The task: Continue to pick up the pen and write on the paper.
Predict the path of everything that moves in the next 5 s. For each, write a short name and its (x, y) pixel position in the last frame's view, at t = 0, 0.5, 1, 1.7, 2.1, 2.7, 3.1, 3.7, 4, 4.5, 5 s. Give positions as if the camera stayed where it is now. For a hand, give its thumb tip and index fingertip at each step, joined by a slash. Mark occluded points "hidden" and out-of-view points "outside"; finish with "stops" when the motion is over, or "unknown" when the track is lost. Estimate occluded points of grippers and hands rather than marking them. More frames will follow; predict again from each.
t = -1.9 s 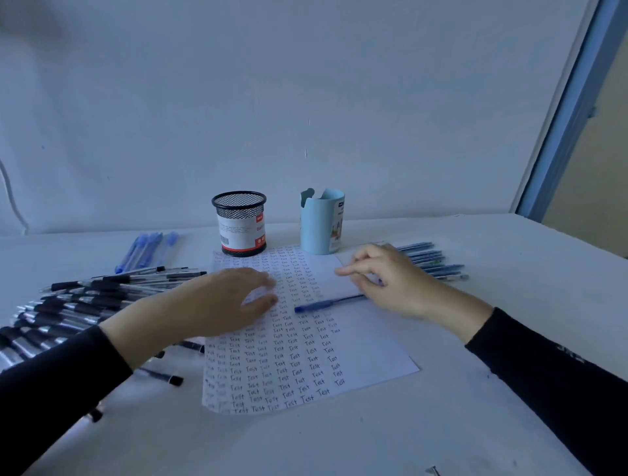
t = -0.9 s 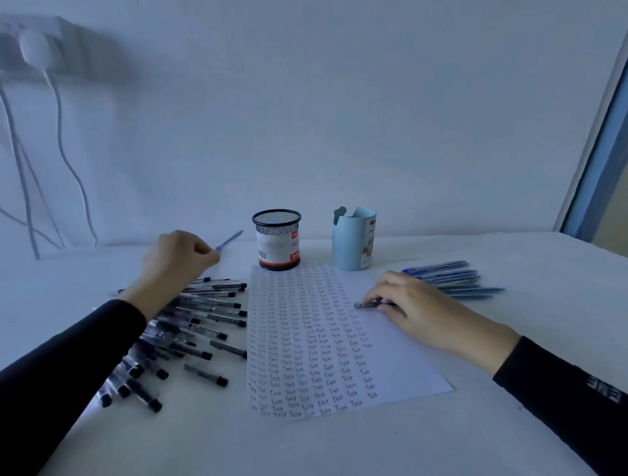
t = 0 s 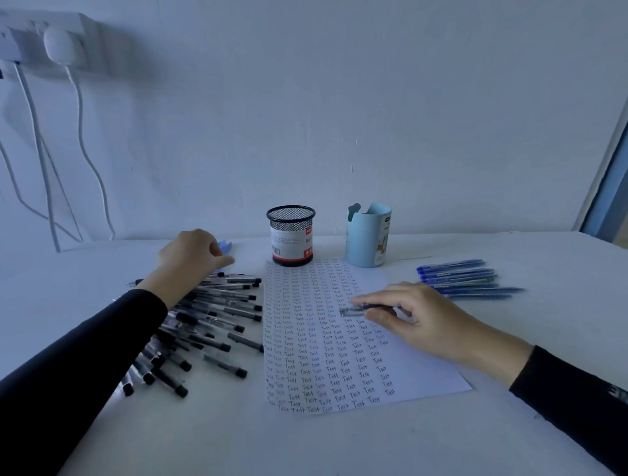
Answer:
clear gel pen with dark refill: (389, 308) (394, 302) (393, 297) (424, 289) (419, 294) (421, 293) (423, 292) (423, 291) (422, 290) (404, 298) (396, 300)
clear pen cap: (355, 311) (331, 344) stops
left hand: (230, 258)/(211, 266) (332, 318)/(338, 297) (331, 319)/(339, 298) (332, 318)/(340, 298) (334, 317)/(340, 298) (336, 317)/(341, 298) (333, 318)/(341, 298) (333, 317)/(340, 299) (333, 317)/(340, 299) (333, 316)/(340, 298) (331, 318)/(332, 291)
right hand: (362, 312)/(346, 300) (380, 296)/(368, 284) (384, 291)/(371, 274) (371, 309)/(408, 322) (370, 314)/(403, 329) (375, 316)/(408, 327) (376, 315)/(409, 328) (380, 315)/(410, 324) (380, 316)/(410, 324) (405, 266)/(388, 255) (381, 307)/(365, 309)

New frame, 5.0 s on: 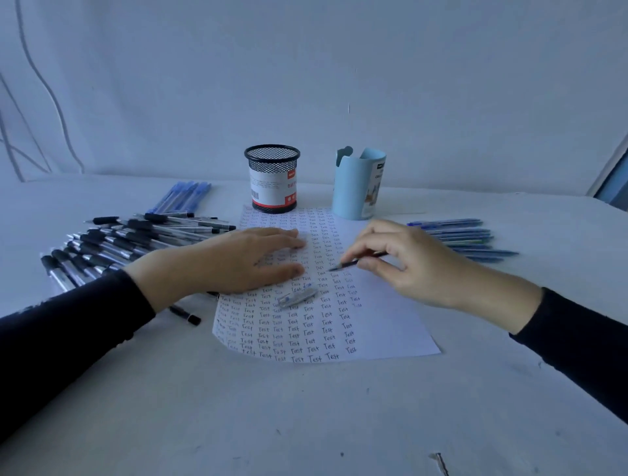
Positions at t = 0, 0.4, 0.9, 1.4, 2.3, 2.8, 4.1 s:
clear gel pen with dark refill: (375, 255) (338, 276) (338, 266) (406, 223) (372, 294) (329, 258) (198, 194)
clear pen cap: (297, 297) (297, 297) (301, 268) (408, 172) (355, 258) (360, 246) (212, 185)
blue ballpoint pen: hidden hidden hidden hidden hidden (429, 236) (401, 228)
left hand: (301, 270)/(309, 241) (302, 267)/(309, 241) (290, 259)/(308, 238) (293, 258)/(310, 235) (301, 250)/(320, 232) (342, 264)/(335, 266) (193, 191)/(187, 202)
right hand: (357, 261)/(339, 263) (340, 274)/(319, 272) (328, 265)/(311, 261) (428, 190)/(407, 204) (387, 224)/(382, 228) (411, 234)/(410, 232) (383, 212)/(354, 222)

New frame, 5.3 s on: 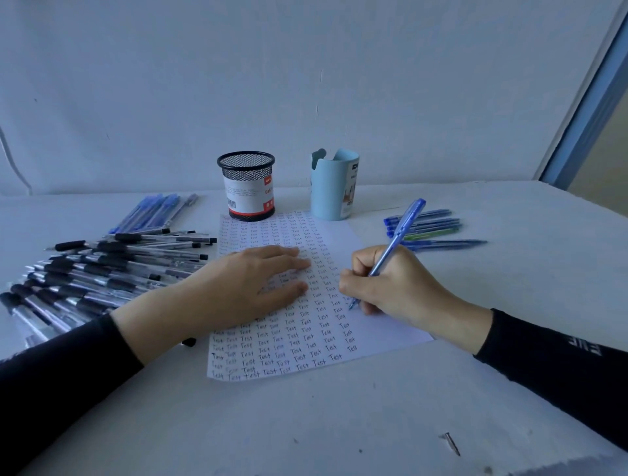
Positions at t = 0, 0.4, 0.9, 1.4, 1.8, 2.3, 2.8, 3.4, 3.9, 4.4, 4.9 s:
blue ballpoint pen: (388, 253) (391, 251) (391, 251) (390, 250) (375, 241) (367, 255) (356, 265) (333, 261) (175, 177) (146, 207) hidden
blue ballpoint pen: hidden hidden hidden hidden hidden hidden hidden (422, 244) (396, 257) (386, 235) (415, 216)
left hand: (308, 287)/(315, 262) (307, 287)/(315, 262) (308, 287)/(315, 261) (307, 286)/(315, 261) (307, 286)/(315, 261) (296, 279)/(298, 253) (296, 278)/(299, 254) (315, 263)/(322, 248) (169, 184)/(166, 184) (140, 211)/(137, 225) (313, 276)/(319, 267)
right hand: (338, 279)/(370, 290) (339, 278)/(373, 291) (343, 279)/(377, 287) (345, 278)/(378, 287) (345, 234)/(357, 257) (346, 258)/(325, 243) (363, 237)/(338, 227) (411, 242)/(394, 241) (379, 256)/(365, 255) (357, 245)/(359, 237) (377, 203)/(359, 190)

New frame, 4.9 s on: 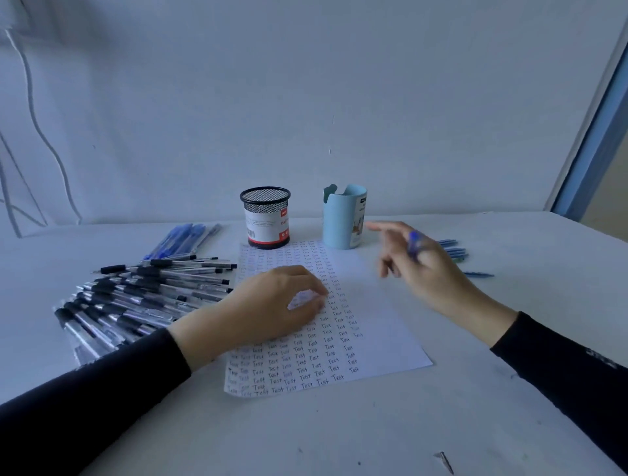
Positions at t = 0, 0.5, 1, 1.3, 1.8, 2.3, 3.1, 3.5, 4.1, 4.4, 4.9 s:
blue ballpoint pen: (413, 247) (407, 282) (390, 286) (391, 286) (393, 285) (393, 284) (382, 247) (378, 279) (371, 301) (354, 289) (179, 230)
blue ballpoint pen: (469, 274) (469, 274) (469, 274) (469, 274) (469, 274) (469, 274) (469, 274) (469, 274) (469, 274) (442, 275) (380, 265)
left hand: (322, 301)/(328, 292) (327, 302)/(333, 289) (325, 301)/(333, 287) (325, 301)/(333, 286) (323, 302)/(333, 286) (324, 301)/(334, 286) (306, 291)/(314, 274) (304, 291)/(309, 268) (339, 291)/(337, 280) (328, 287)/(327, 283) (172, 233)/(159, 243)
right hand: (378, 236)/(363, 224) (341, 302)/(374, 315) (345, 309)/(374, 329) (347, 311)/(378, 328) (347, 311)/(379, 328) (352, 310)/(383, 326) (380, 249)/(368, 259) (371, 278)/(356, 270) (433, 253)/(420, 253) (426, 269)/(421, 268) (373, 276)/(379, 272)

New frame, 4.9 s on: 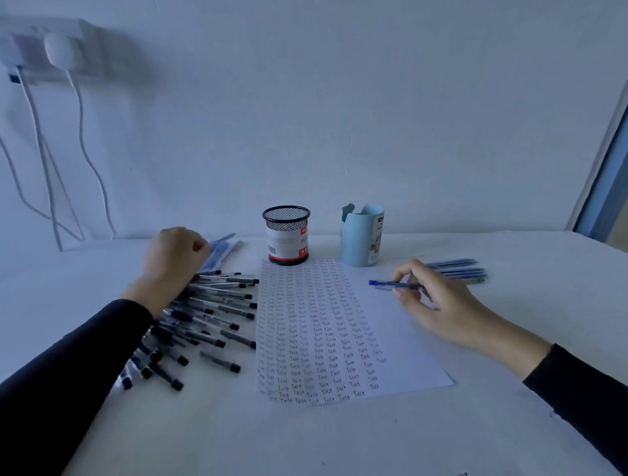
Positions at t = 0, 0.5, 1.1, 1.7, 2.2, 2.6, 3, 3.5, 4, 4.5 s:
blue ballpoint pen: (407, 286) (402, 293) (431, 307) (407, 322) (408, 323) (410, 322) (409, 323) (412, 311) (390, 276) (390, 309)
left hand: (199, 249)/(189, 258) (224, 256)/(213, 264) (347, 331)/(346, 300) (347, 332)/(347, 302) (347, 333)/(346, 303) (347, 331)/(347, 303) (347, 332)/(347, 304) (347, 331)/(348, 303) (317, 305)/(323, 287) (315, 303)/(324, 286)
right hand: (392, 293)/(397, 290) (378, 309)/(377, 277) (369, 314)/(392, 326) (370, 335)/(407, 347) (372, 335)/(409, 346) (376, 335)/(410, 345) (378, 336)/(413, 348) (378, 295)/(399, 334) (384, 277)/(369, 268) (379, 302)/(367, 294)

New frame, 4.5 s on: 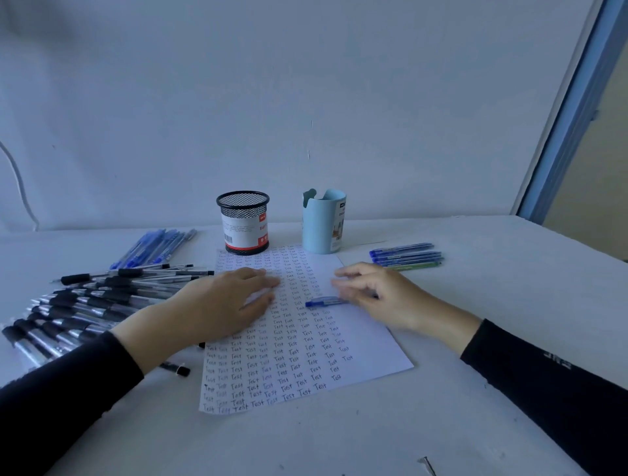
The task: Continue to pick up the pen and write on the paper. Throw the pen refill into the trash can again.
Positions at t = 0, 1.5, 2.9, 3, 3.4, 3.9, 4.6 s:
blue ballpoint pen: (348, 299) (147, 242) hidden hidden hidden hidden hidden
green and white pen: (411, 266) (378, 247) (363, 305) (363, 307) (365, 304) (365, 310) outside
left hand: (275, 294)/(284, 276) (136, 248)/(131, 261) (296, 309)/(310, 298) (297, 309)/(310, 299) (297, 309)/(309, 299) (297, 310)/(309, 300) outside
right hand: (341, 289)/(330, 282) (375, 229)/(369, 244) (332, 333)/(367, 326) (331, 335)/(366, 328) (330, 328)/(367, 324) (332, 336)/(368, 328) outside

